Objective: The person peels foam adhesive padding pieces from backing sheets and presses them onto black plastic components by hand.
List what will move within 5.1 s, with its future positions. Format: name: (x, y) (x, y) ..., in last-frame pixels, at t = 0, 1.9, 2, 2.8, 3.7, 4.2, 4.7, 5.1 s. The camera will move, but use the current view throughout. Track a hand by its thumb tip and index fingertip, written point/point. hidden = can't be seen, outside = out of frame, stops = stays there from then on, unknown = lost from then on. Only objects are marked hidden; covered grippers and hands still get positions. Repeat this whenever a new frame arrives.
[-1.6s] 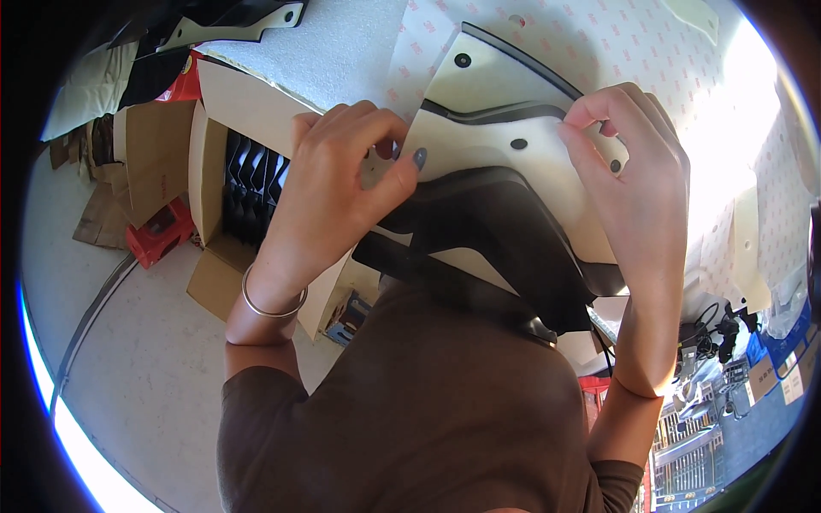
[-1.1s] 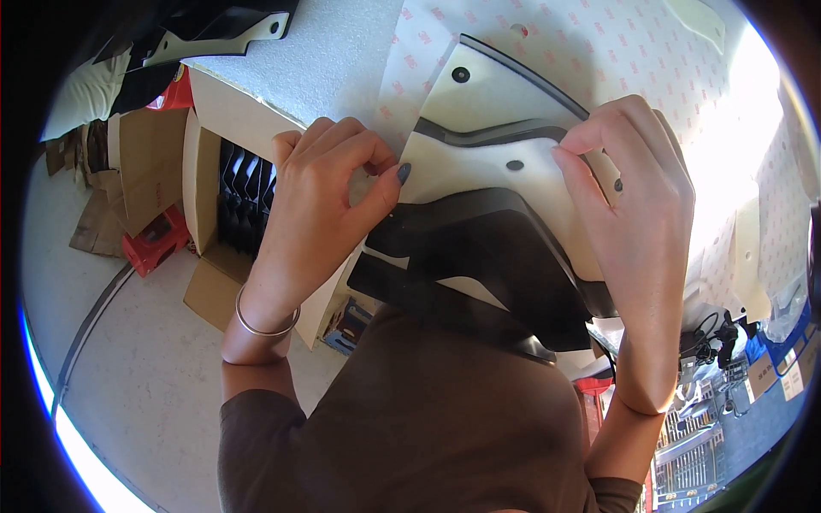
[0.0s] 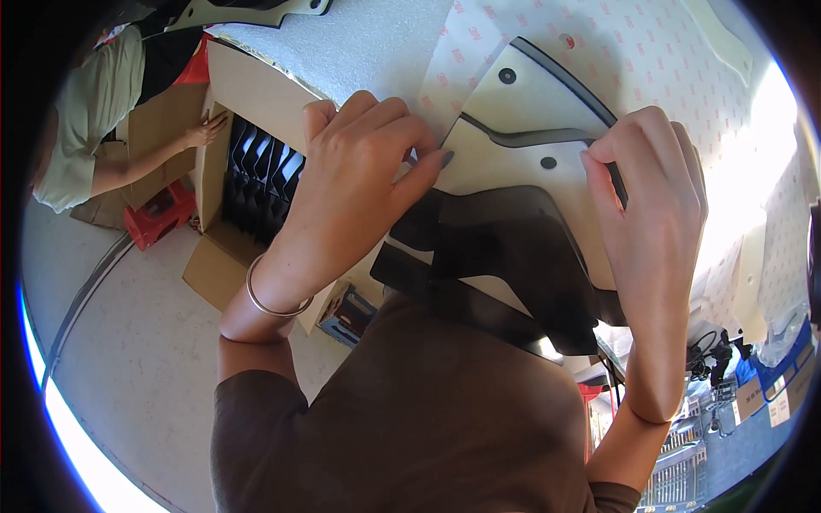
left hand: (427, 158)/(417, 160) (498, 295)/(514, 185) (501, 303)/(520, 184) (542, 336)/(574, 198) (565, 315)/(587, 202) (421, 168)/(435, 162) (452, 227)/(461, 204) (453, 229)/(478, 203)
right hand: (606, 159)/(617, 159) (604, 158)/(611, 155) (603, 159)/(610, 155) (599, 306)/(625, 250) (576, 309)/(613, 240) (588, 219)/(584, 195) (574, 210)/(573, 198) (562, 187)/(568, 184)

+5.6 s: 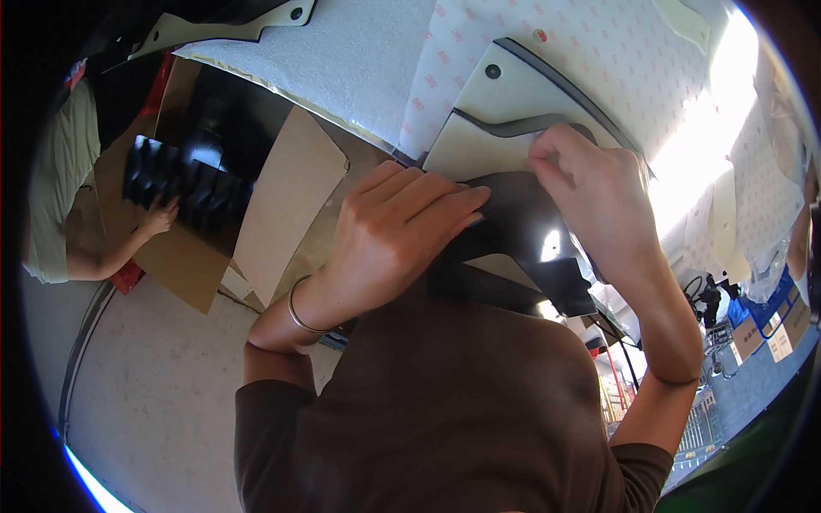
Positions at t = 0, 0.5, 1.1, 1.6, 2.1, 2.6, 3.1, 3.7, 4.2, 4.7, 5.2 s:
left hand: (460, 221)/(479, 196) (463, 224)/(478, 194) (478, 193)/(510, 158) (477, 207)/(509, 170) (568, 313)/(580, 186) (573, 303)/(584, 183) (563, 282)/(570, 172) (561, 259)/(580, 180) (551, 231)/(567, 159) (537, 249)/(571, 205) (538, 254)/(575, 219)
right hand: (540, 161)/(552, 163) (540, 167)/(551, 168) (537, 167)/(547, 167) (593, 198)/(594, 186) (578, 299)/(599, 236) (561, 276)/(590, 229) (552, 268)/(584, 218) (558, 250)/(580, 215) (587, 279)/(604, 261) (567, 280)/(588, 249) (573, 285)/(593, 258)

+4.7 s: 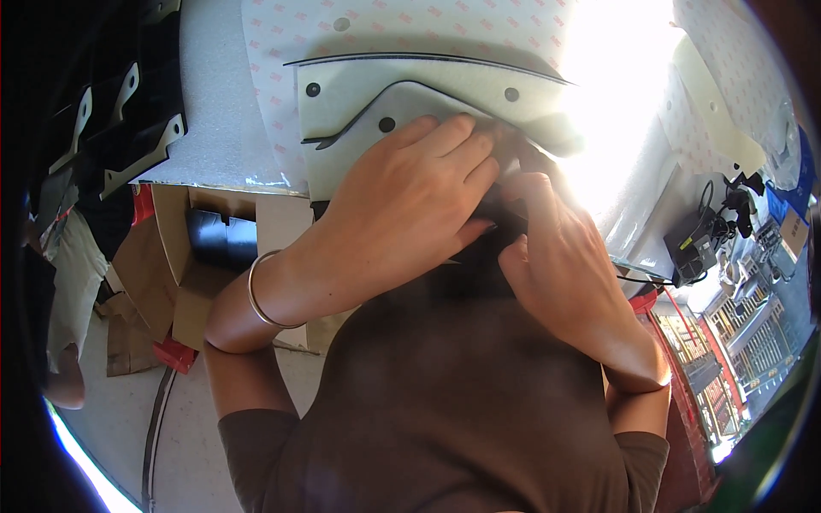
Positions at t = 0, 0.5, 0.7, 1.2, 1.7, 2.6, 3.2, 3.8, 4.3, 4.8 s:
left hand: (467, 223)/(482, 161) (476, 226)/(496, 174) (483, 226)/(499, 174) (485, 232)/(503, 162) (478, 232)/(484, 163) (414, 227)/(384, 160) (361, 235)/(346, 209) (327, 221)/(318, 198) (348, 222)/(354, 188) (319, 233)/(335, 204)
right hand: (514, 244)/(522, 202) (527, 247)/(534, 209) (525, 243)/(532, 202) (516, 241)/(528, 206) (503, 232)/(513, 196) (437, 174)/(390, 104) (363, 228)/(335, 202) (428, 155)/(424, 138) (497, 158)/(516, 151) (616, 142)/(604, 139)

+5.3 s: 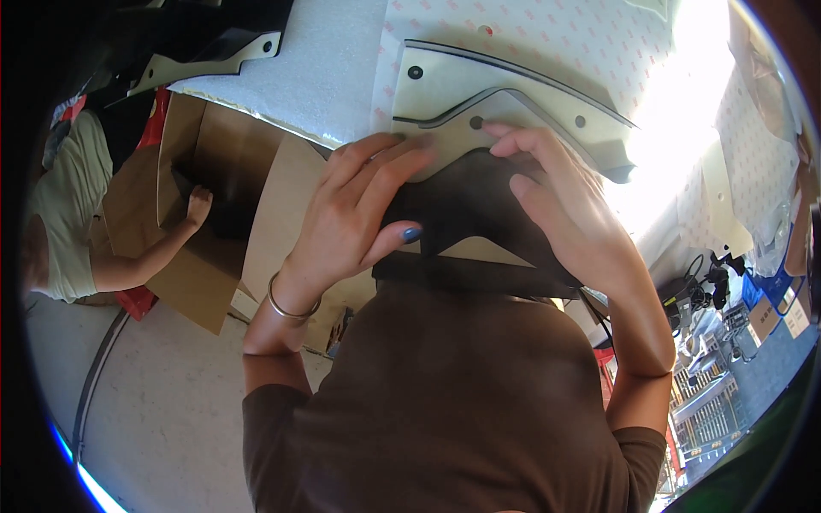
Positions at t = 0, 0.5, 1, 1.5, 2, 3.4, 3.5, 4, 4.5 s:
black plastic component: (475, 186) (475, 186) (493, 186) (496, 169) (542, 154) (535, 164) stops
cream zigzag foam pad: (498, 113) (498, 113) (503, 126) (500, 105) (543, 90) (527, 96) stops
white backing sheet with red logos: (731, 141) (731, 141) (731, 141) (731, 141) (731, 141) (702, 163) (709, 164) (701, 153) (712, 142)
cream zigzag foam pad: (717, 192) (717, 192) (717, 192) (717, 192) (717, 192) (717, 192) (717, 192) (725, 217) (745, 217)
left hand: (421, 219)/(420, 166) (409, 229)/(414, 181) (377, 204)/(389, 166) (375, 180)/(369, 153) (372, 133)/(382, 97) (683, 96)/(697, 94) (684, 91)/(696, 88) outside outside/(628, 3)
right hand: (518, 181)/(509, 146) (513, 172)/(505, 145) (638, 207)/(611, 204) (620, 224)/(623, 206) (647, 221)/(652, 209) (722, 138)/(714, 123) (736, 142)/(729, 127) (750, 238)/(746, 229) (785, 239)/(780, 235)

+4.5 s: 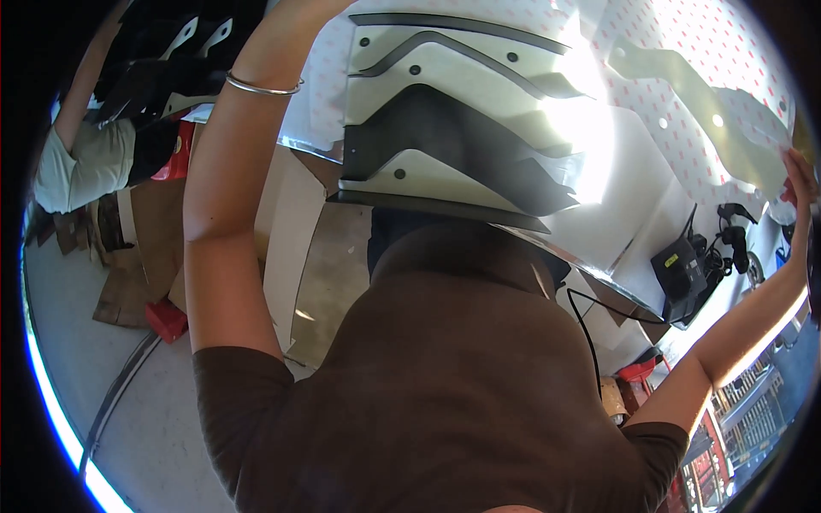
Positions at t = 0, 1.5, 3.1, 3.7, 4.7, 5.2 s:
black plastic component: (449, 132) (449, 132) (522, 77) (484, 166) (453, 153) (453, 153)
cream zigzag foam pad: (446, 71) (446, 71) (454, 108) (454, 202) (443, 178) (443, 178)
white backing sheet with red logos: (667, 71) hidden hidden (718, 48) outside (493, 8)
cream zigzag foam pad: (706, 109) hidden hidden hidden outside hidden

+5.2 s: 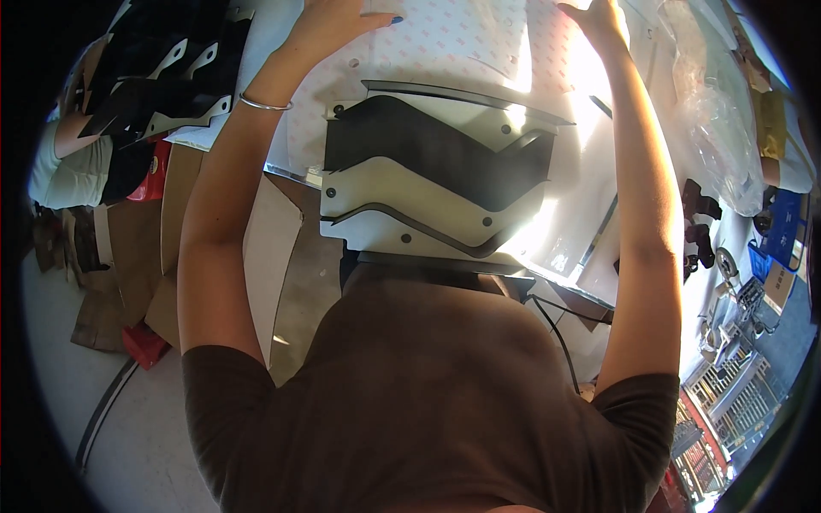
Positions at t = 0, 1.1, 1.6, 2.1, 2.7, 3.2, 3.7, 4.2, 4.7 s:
white backing sheet with red logos: (468, 38) (465, 29) (481, 26) (514, 27) (514, 27) (219, 196) (318, 368) hidden hidden
cream zigzag foam pad: hidden outside hidden (720, 36) hidden hidden (146, 296) (427, 142) (439, 141)
left hand: (392, 21)/outside (443, 5)/outside outside unknown
right hand: (564, 7)/outside outside unknown

